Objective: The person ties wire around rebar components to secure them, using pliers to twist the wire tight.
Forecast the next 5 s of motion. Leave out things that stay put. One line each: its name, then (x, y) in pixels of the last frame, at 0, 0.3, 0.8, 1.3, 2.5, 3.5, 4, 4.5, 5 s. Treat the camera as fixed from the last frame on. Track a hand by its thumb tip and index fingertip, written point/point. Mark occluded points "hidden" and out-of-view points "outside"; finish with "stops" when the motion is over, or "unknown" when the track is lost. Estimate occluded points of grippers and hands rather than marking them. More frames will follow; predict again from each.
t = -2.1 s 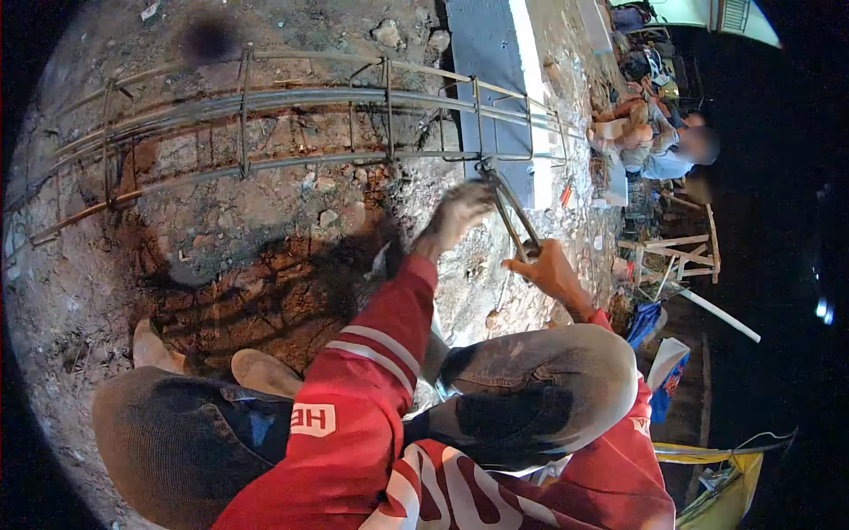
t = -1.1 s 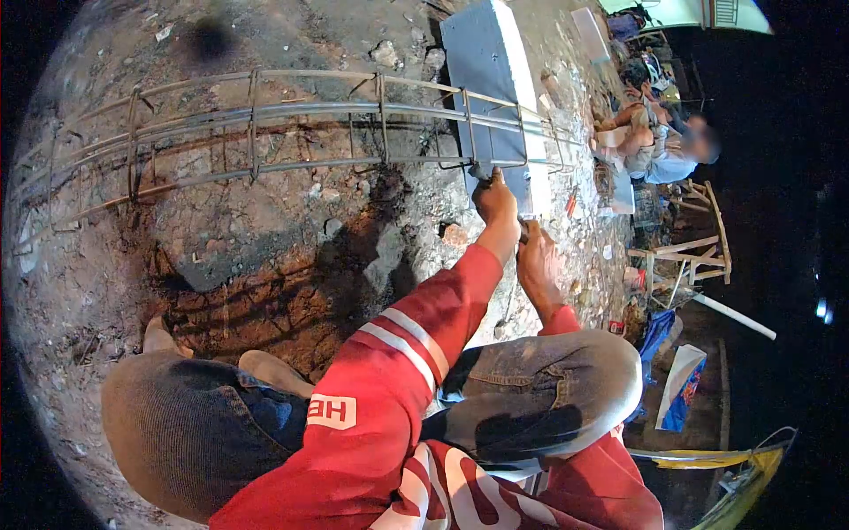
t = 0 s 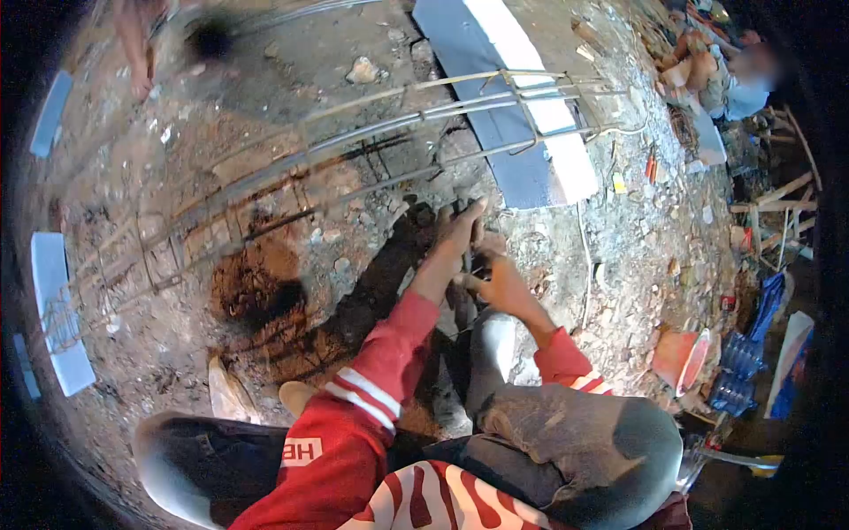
long metal pliers: (458, 272) (479, 248) hidden hidden (511, 230) (511, 230) (511, 230) (511, 230) hidden
thin tie wire piece: hidden hidden hidden hidden (565, 136) (536, 165) (545, 152) (549, 158) (539, 139)
left hand: (477, 201)/(478, 207) (476, 203)/(476, 211) (465, 230)/(440, 207) (546, 177)/(540, 177) (519, 164)/(508, 156) (520, 156)/(524, 158) (524, 146)/(534, 148) (531, 152)/(530, 158) (532, 125)/(494, 126)
right hand: (457, 280)/(471, 254) (477, 255)/(475, 248) (539, 223)/(530, 215) (580, 233)/(575, 220) (595, 137)/(588, 129) (534, 191)/(536, 176) (557, 170)/(558, 161) (561, 185)/(569, 171) (551, 163)/(549, 152)

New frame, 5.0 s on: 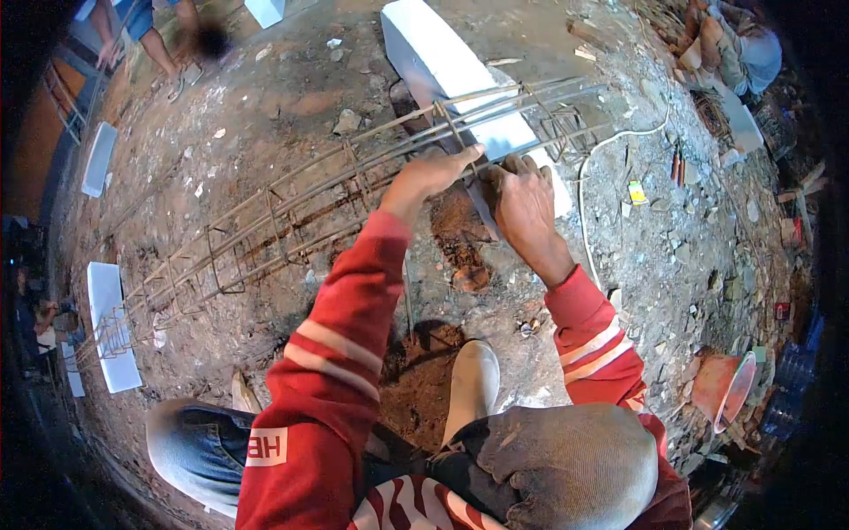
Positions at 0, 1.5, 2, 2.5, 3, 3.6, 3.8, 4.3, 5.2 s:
long metal pliers: hidden (404, 334) (519, 201) (501, 199) (488, 242) (495, 212) (472, 240) (481, 252) (500, 236)
thin tie wire piece: (480, 164) (468, 171) (468, 171) (464, 180) (453, 183) (460, 173) (444, 176) (447, 185) (468, 179)
left hand: (478, 151)/(450, 158) (477, 145)/(478, 152) (480, 149)/(482, 155) (478, 148)/(477, 143) (483, 148)/(477, 152) (485, 147)/(474, 156) (486, 152)/(466, 159) (489, 149)/(475, 149) (492, 150)/(490, 149)
right hand: (499, 188)/(496, 176) (412, 343)/(403, 324) (565, 228)/(553, 203) (548, 214)/(543, 204) (511, 244)/(520, 226) (551, 251)/(557, 228) (498, 281)/(519, 259) (537, 269)/(549, 257) (541, 284)/(551, 252)

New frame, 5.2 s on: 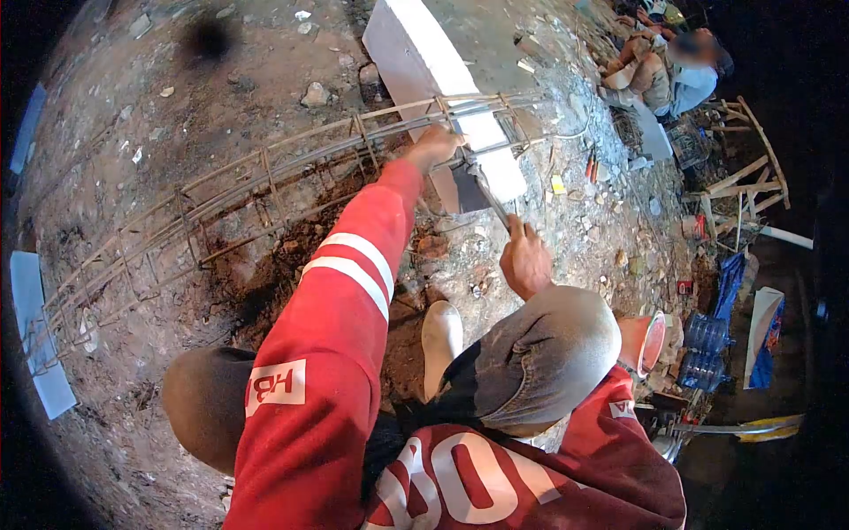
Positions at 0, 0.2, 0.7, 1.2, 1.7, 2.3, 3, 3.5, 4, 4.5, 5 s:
long metal pliers: (496, 205) (481, 217) (492, 207) (491, 199) (487, 199) (464, 213) (476, 226) (489, 226) (488, 220) (469, 229) (448, 272)
left hand: (467, 139)/(458, 138) (470, 140)/(463, 139) (471, 151)/(455, 160) (470, 155)/(454, 161) (463, 153)/(449, 160) (459, 152)/(445, 158) (481, 189)/(471, 191) (488, 195)/(489, 197) (502, 197)/(507, 204) (460, 201)/(443, 205) (471, 194)/(474, 205)
right hand: (510, 246)/(516, 222) (479, 250)/(485, 235) (506, 244)/(515, 223) (507, 236)/(509, 225) (505, 238)/(505, 230) (466, 241)/(470, 229) (469, 255)/(473, 239) (499, 252)/(511, 234) (497, 244)/(489, 259) (472, 269)/(459, 263) (480, 251)/(474, 243)

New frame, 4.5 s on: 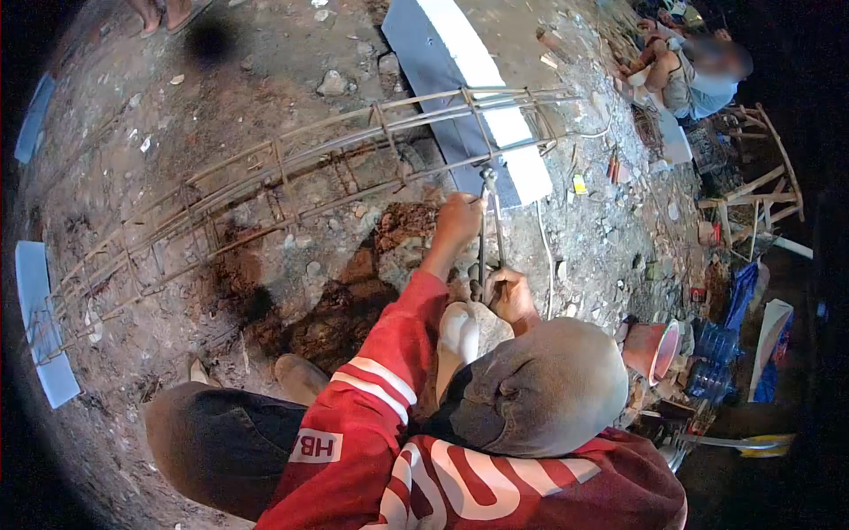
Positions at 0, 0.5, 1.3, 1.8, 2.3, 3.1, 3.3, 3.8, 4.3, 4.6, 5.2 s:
long metal pliers: (490, 228) (466, 272) (420, 229) stops
thin tie wire piece: hidden hidden (593, 146) (563, 147) (552, 147) (543, 158) (545, 154) (547, 150) (548, 151) (558, 141) (550, 138)
left hand: (483, 199)/(465, 202) (498, 193)/(500, 205) (588, 143)/(600, 160) (552, 149)/(542, 136) (549, 152)/(544, 140) (547, 151)/(539, 142) (545, 148)/(540, 131) (539, 133)/(536, 128) (548, 144)/(541, 134) (546, 143)/(543, 138) (551, 148)/(551, 136)
right hand: (492, 271)/(479, 264) (502, 252)/(496, 243) (588, 214)/(581, 209) (566, 153)/(567, 140) (551, 148)/(549, 141) (541, 177)/(534, 175) (536, 163)/(530, 162) (543, 160)/(537, 164) (545, 159)/(540, 162) (566, 144)/(564, 144) (547, 132)/(547, 130)

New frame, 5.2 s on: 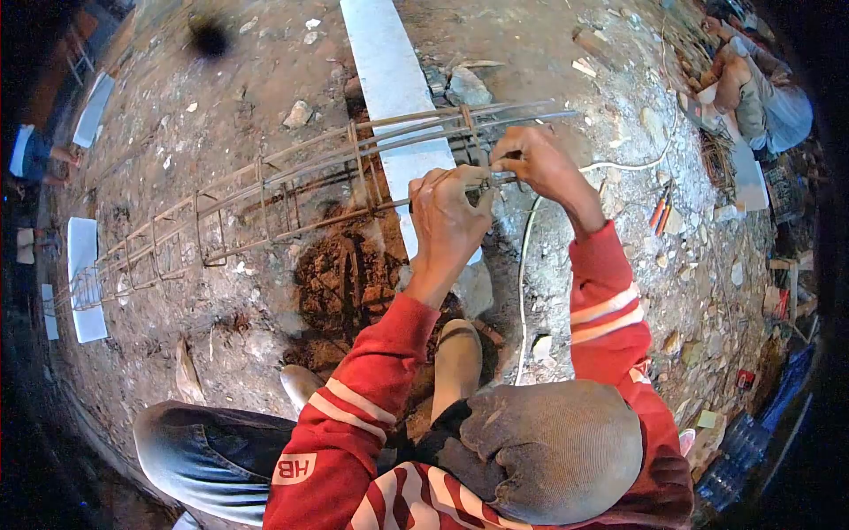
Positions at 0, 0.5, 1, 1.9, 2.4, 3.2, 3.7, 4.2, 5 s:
long metal pliers: (350, 276) (350, 276) (350, 276) (350, 276) (346, 289) (336, 320) (564, 204) (541, 212) (511, 239)
thin tie wire piece: (491, 178) (492, 190) (489, 207) (486, 188) (485, 188) (484, 188) (484, 188) (498, 187) (501, 199)
left hand: (490, 193)/(483, 176) (485, 193)/(482, 181) (480, 209)/(491, 188) (472, 197)/(485, 161) (355, 279)/(348, 267) (354, 291)/(353, 271) (441, 160)/(453, 130) (481, 169)/(485, 166) (461, 156)/(485, 161)
right hand: (502, 166)/(504, 163) (510, 201)/(512, 178) (500, 237)/(501, 228) (493, 200)/(506, 194) (529, 200)/(528, 195) (360, 320)/(361, 260) (555, 252)/(537, 209) (583, 239)/(550, 208) (503, 252)/(511, 245)

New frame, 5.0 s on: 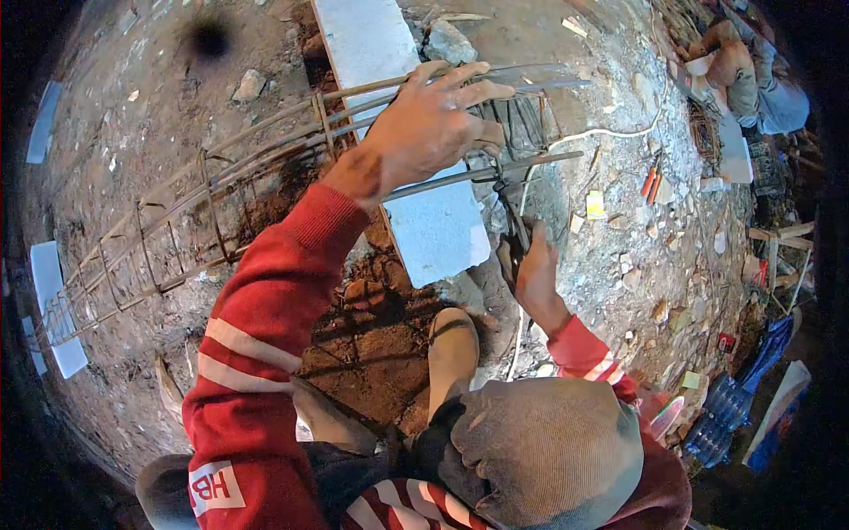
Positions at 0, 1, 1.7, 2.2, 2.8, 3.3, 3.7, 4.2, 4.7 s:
long metal pliers: (515, 223) (535, 240) (546, 233) (518, 230) (531, 256) (534, 246) (541, 238) (526, 250) (540, 284)
left hand: (463, 131)/(493, 138) (481, 141)/(499, 138) (491, 151)/(490, 143) (484, 152)/(490, 144) (482, 148)/(491, 139) (482, 156)/(499, 137) (488, 149)/(496, 137) (481, 147)/(489, 138) (513, 176)/(513, 143)
right hand: (504, 237)/(510, 226) (539, 286)/(551, 250) (553, 267)/(561, 251) (518, 258)/(519, 253) (542, 294)/(526, 277) (542, 305)/(536, 275) (549, 282)/(570, 297) (532, 304)/(519, 298) (508, 395)/(502, 375)

